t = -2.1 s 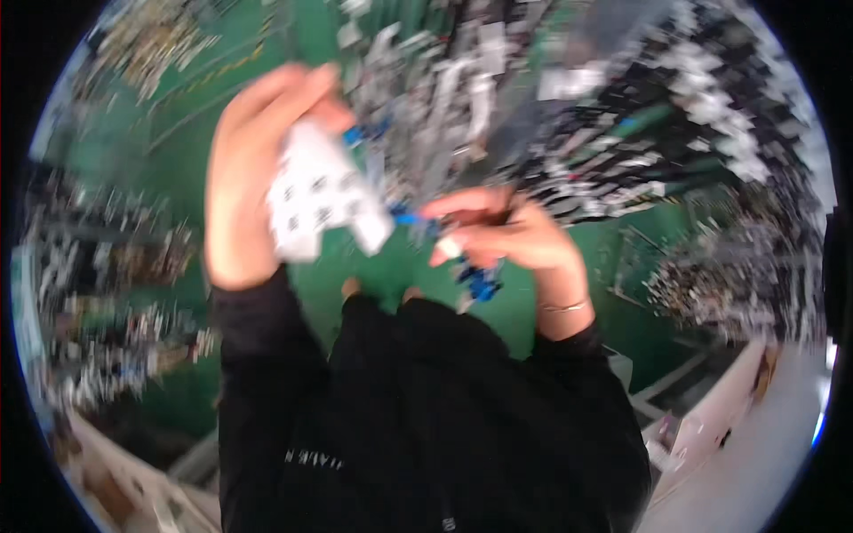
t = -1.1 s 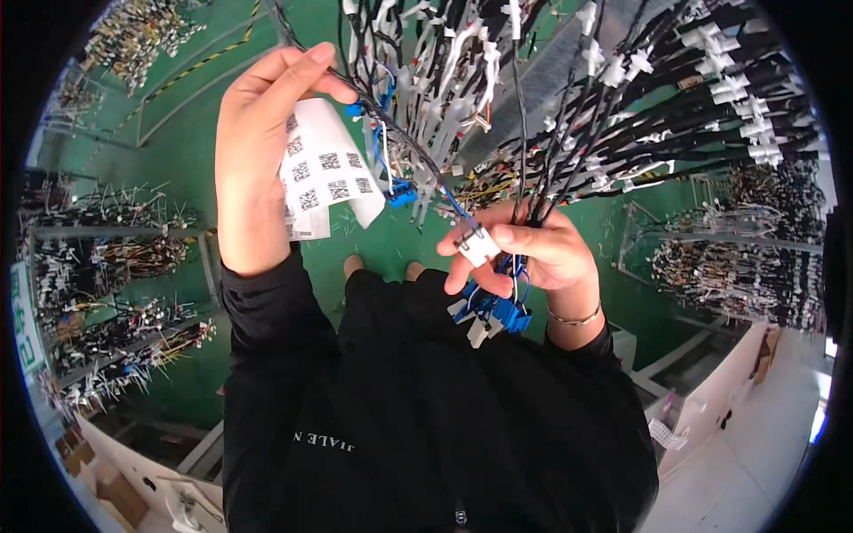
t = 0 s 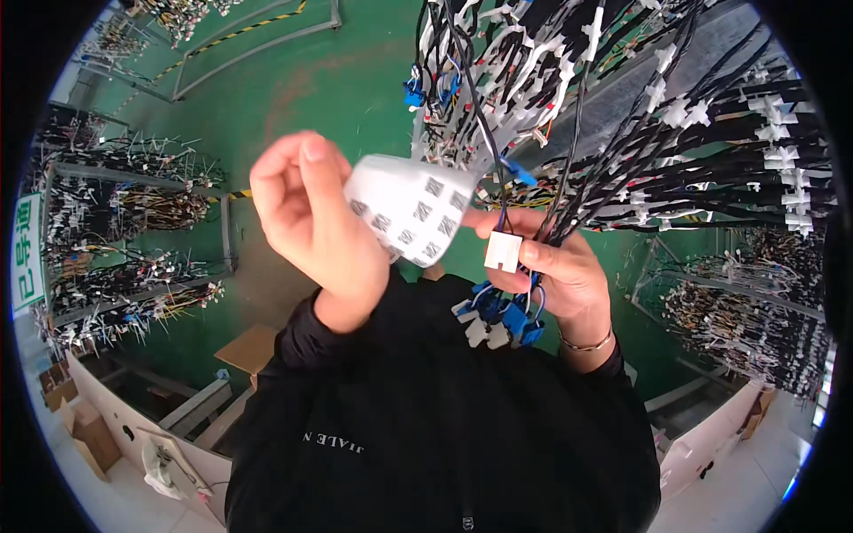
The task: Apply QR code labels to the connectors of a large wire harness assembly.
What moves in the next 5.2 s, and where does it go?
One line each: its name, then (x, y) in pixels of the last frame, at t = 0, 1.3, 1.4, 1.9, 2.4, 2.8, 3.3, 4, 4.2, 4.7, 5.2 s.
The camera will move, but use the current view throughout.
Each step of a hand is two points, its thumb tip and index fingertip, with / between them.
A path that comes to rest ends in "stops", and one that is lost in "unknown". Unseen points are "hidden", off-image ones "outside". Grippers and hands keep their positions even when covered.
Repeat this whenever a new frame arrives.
QR code label sheet: (411, 207) (463, 202) (463, 201) (444, 193) (468, 186) (460, 223) (459, 208) (423, 217) (418, 214) (407, 207) (419, 221)
black cable with white connector: (503, 251) (489, 248) (488, 247) (490, 248) (495, 253) (493, 256) (490, 253) (488, 255) (489, 261) (485, 269) (489, 277)
left hand: (321, 143)/(312, 137) (440, 240)/(442, 222) (441, 239)/(443, 221) (442, 244)/(434, 218) (445, 247)/(453, 217) (443, 241)/(444, 227) (439, 246)/(443, 225) (469, 273)/(469, 268) (475, 282)/(469, 277) (471, 278)/(474, 272) (466, 289)/(479, 276)
right hand: (531, 244)/(478, 228) (501, 250)/(480, 215) (499, 254)/(479, 219) (504, 256)/(481, 219) (510, 261)/(486, 229) (509, 265)/(486, 230) (501, 266)/(482, 229) (502, 261)/(474, 227) (510, 266)/(472, 235) (497, 272)/(459, 242) (504, 275)/(457, 249)

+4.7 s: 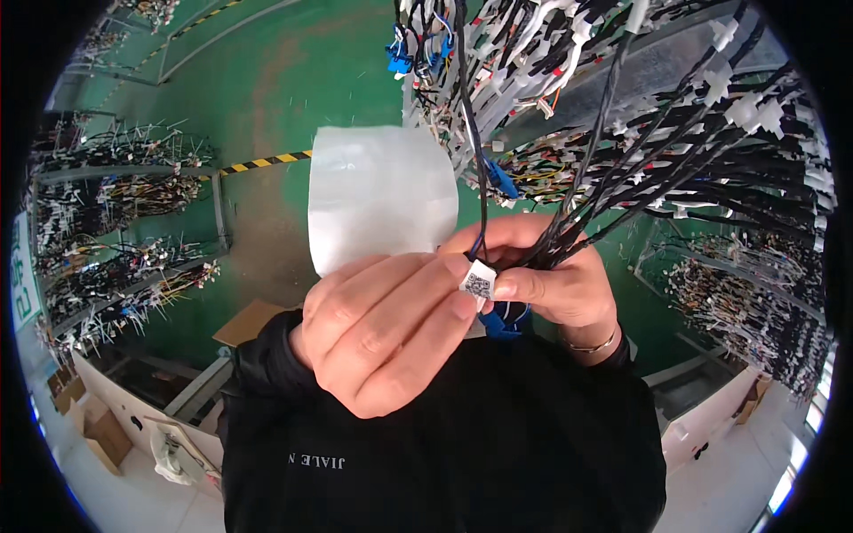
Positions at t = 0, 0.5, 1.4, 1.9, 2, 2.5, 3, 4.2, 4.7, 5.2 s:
QR code label sheet: (382, 203) (396, 221) (392, 219) (410, 211) (396, 209) (369, 170) (363, 191) (438, 230) (452, 230) (442, 223)
bunch of black harness cables with blue connectors: (544, 256) (545, 256) (543, 256) (549, 246) (543, 240) (540, 222) (552, 202) (543, 223) (557, 237) (545, 238)
black cable with white connector: (477, 281) (482, 289) (481, 281) (484, 264) (478, 255) (489, 231) hidden hidden hidden hidden
black cable with white connector: hidden hidden hidden hidden hidden hidden hidden (455, 262) (463, 216) (459, 217)
left hand: (460, 292)/(462, 294) (455, 300)/(469, 294) (452, 299)/(466, 282) (407, 288)/(387, 221) (380, 249)/(309, 139) (398, 232)/(409, 200) (350, 217)/(367, 186) (453, 269)/(447, 255) (458, 223)/(455, 209) (451, 224)/(446, 208)
right hand: (492, 283)/(447, 243) (501, 289)/(444, 252) (496, 284)/(449, 243) (507, 270)/(463, 228) (499, 257)/(454, 220) (479, 228)/(460, 200) (529, 176)/(523, 146) (506, 216)/(499, 173) (498, 238)/(496, 219) (478, 241)/(482, 213)

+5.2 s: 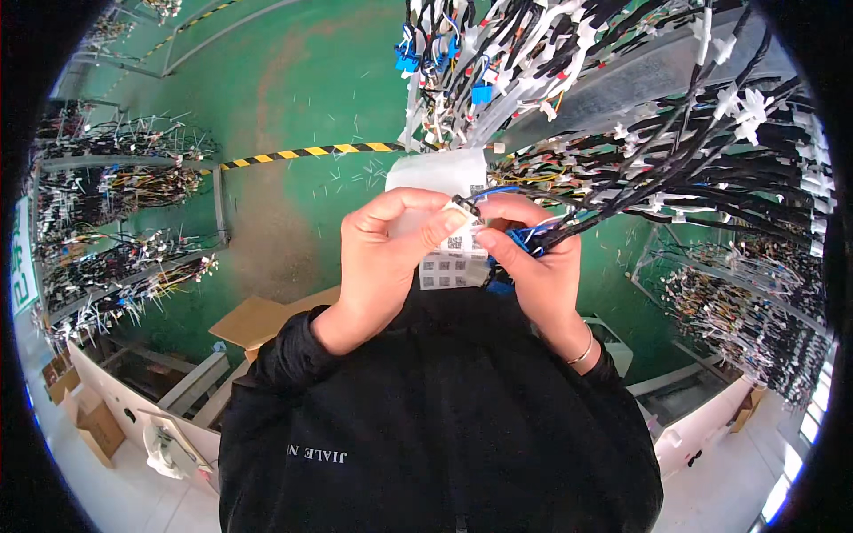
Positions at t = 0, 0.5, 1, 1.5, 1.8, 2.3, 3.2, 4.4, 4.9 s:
QR code label sheet: (443, 220) (411, 189) (386, 155) (422, 196) (434, 208) (458, 166) (444, 189) (433, 182) (439, 188)
black cable with white connector: (460, 215) (466, 236) (490, 242) (488, 243) (496, 251) (505, 240) (502, 229) (488, 246) (490, 251)
left hand: (452, 221)/(447, 205) (425, 228)/(424, 201) (416, 225)/(416, 187) (439, 251)/(441, 212) (444, 247)/(450, 216) (418, 243)/(436, 211) (439, 247)/(443, 222) (458, 259)/(472, 251) (467, 263)/(467, 257)
right hand: (478, 238)/(483, 211) (482, 238)/(474, 217) (500, 246)/(497, 230) (496, 250)/(496, 227) (499, 260)/(501, 235) (514, 248)/(517, 226) (508, 240)/(515, 209) (486, 269)/(487, 211) (480, 286)/(482, 241)

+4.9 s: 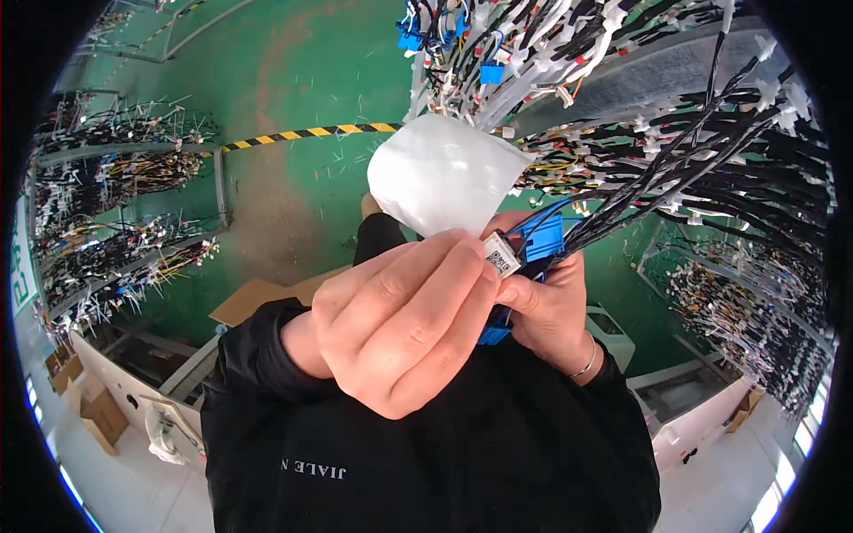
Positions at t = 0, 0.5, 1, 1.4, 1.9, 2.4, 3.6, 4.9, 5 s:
QR code label sheet: (444, 180) (439, 180) (440, 173) (464, 157) (375, 162) (447, 186) (426, 168) (413, 205) (433, 194)
bunch of black harness cables with blue connectors: (553, 251) (554, 245) (556, 230) (553, 224) (544, 220) (542, 219) (516, 205) (525, 252) (525, 247)
black cable with white connector: (500, 255) (503, 251) (517, 234) (506, 231) (498, 229) (490, 155) hidden hidden hidden
black cable with white connector: hidden hidden hidden hidden hidden hidden (449, 235) (458, 261) (458, 253)
left hand: (473, 268)/(474, 265) (471, 268)/(482, 262) (465, 273)/(497, 230) (386, 205)/(331, 126) (385, 191)/(395, 162) (460, 258)/(452, 224) (432, 247)/(440, 217) (412, 211)/(405, 157) (403, 207)/(394, 161)
right hand: (487, 292)/(490, 241) (492, 289)/(502, 238) (499, 262)/(505, 214) (506, 253)/(493, 203) (498, 210)/(485, 206) (516, 185)/(498, 147) (499, 217)/(487, 174) (461, 284)/(473, 233) (459, 278)/(473, 230)

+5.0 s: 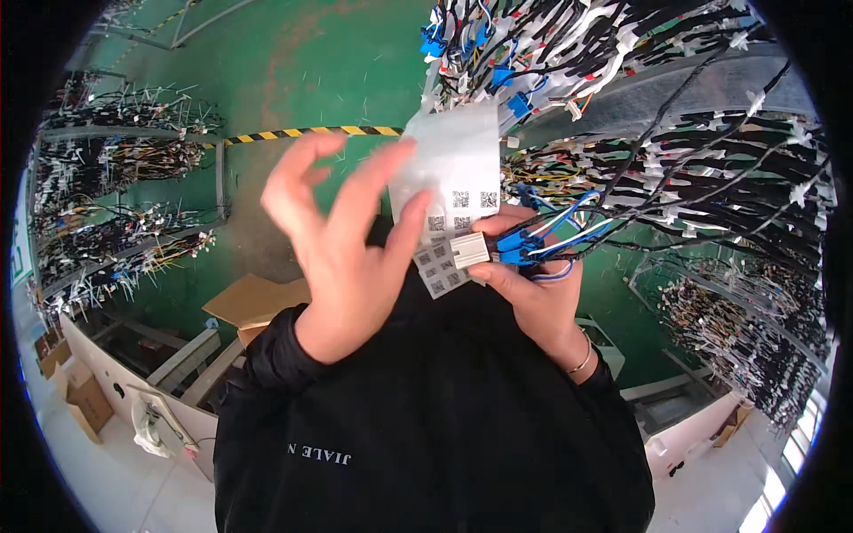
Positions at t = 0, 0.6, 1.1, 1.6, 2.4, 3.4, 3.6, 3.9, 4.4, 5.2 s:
QR code label sheet: (449, 193) (480, 202) (468, 222) (437, 268) (406, 265) (402, 255) (408, 257) (410, 257) (414, 256) (440, 251)
bunch of black harness cables with blue connectors: (533, 248) (519, 281) (522, 278) (526, 249) (514, 278) (514, 272) (514, 273) (514, 272) (516, 271) (525, 257)
black cable with white connector: (469, 251) hidden hidden (477, 269) (460, 307) (462, 302) (462, 303) (464, 302) (466, 300) (474, 279)
left hand: (421, 204)/(420, 158) (458, 234)/(460, 223) (463, 234)/(465, 214) (424, 253)/(434, 226) (438, 320)/(453, 315) (438, 314)/(453, 312) (434, 314)/(452, 313) (433, 316)/(453, 312) (435, 316)/(454, 309) (432, 329)/(432, 299)
right hand: (469, 275)/(485, 230) (483, 271)/(470, 229) (483, 267)/(472, 239) (487, 287)/(467, 241) (469, 331)/(458, 287) (470, 322)/(490, 284) (467, 326)/(491, 289) (469, 327)/(462, 284) (470, 326)/(456, 277) (485, 292)/(473, 244)

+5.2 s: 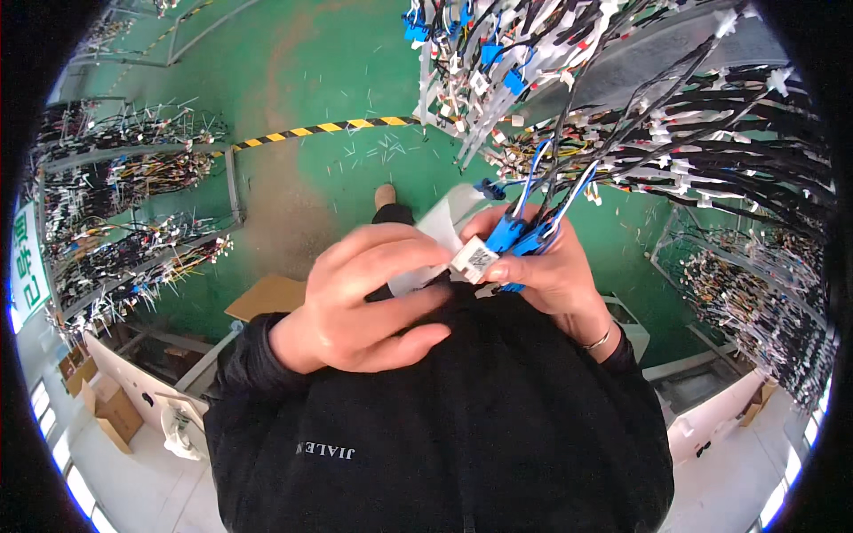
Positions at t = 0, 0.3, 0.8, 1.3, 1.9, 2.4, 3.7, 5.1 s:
QR code label sheet: (437, 233) (430, 209) (413, 157) (460, 151) (454, 146) (452, 152) (429, 116) (484, 136)
bunch of black harness cables with blue connectors: (526, 233) (529, 215) (494, 183) (505, 184) (501, 174) (505, 179) (553, 227) (530, 218)
black cable with white connector: (475, 260) (480, 239) (452, 194) (446, 180) (456, 173) (462, 184) (461, 135) hidden
left hand: (433, 314)/(431, 283) (412, 232)/(366, 167) (385, 179)/(399, 175) (455, 184)/(444, 182) (450, 200)/(448, 187) (449, 204)/(452, 187) (443, 131)/(438, 127) (492, 217)/(489, 197)
right hand: (486, 272)/(471, 224) (489, 256)/(476, 209) (462, 218)/(451, 181) (467, 212)/(464, 185) (465, 190)/(462, 172) (464, 197)/(462, 170) (547, 220)/(514, 178) (495, 218)/(490, 197)

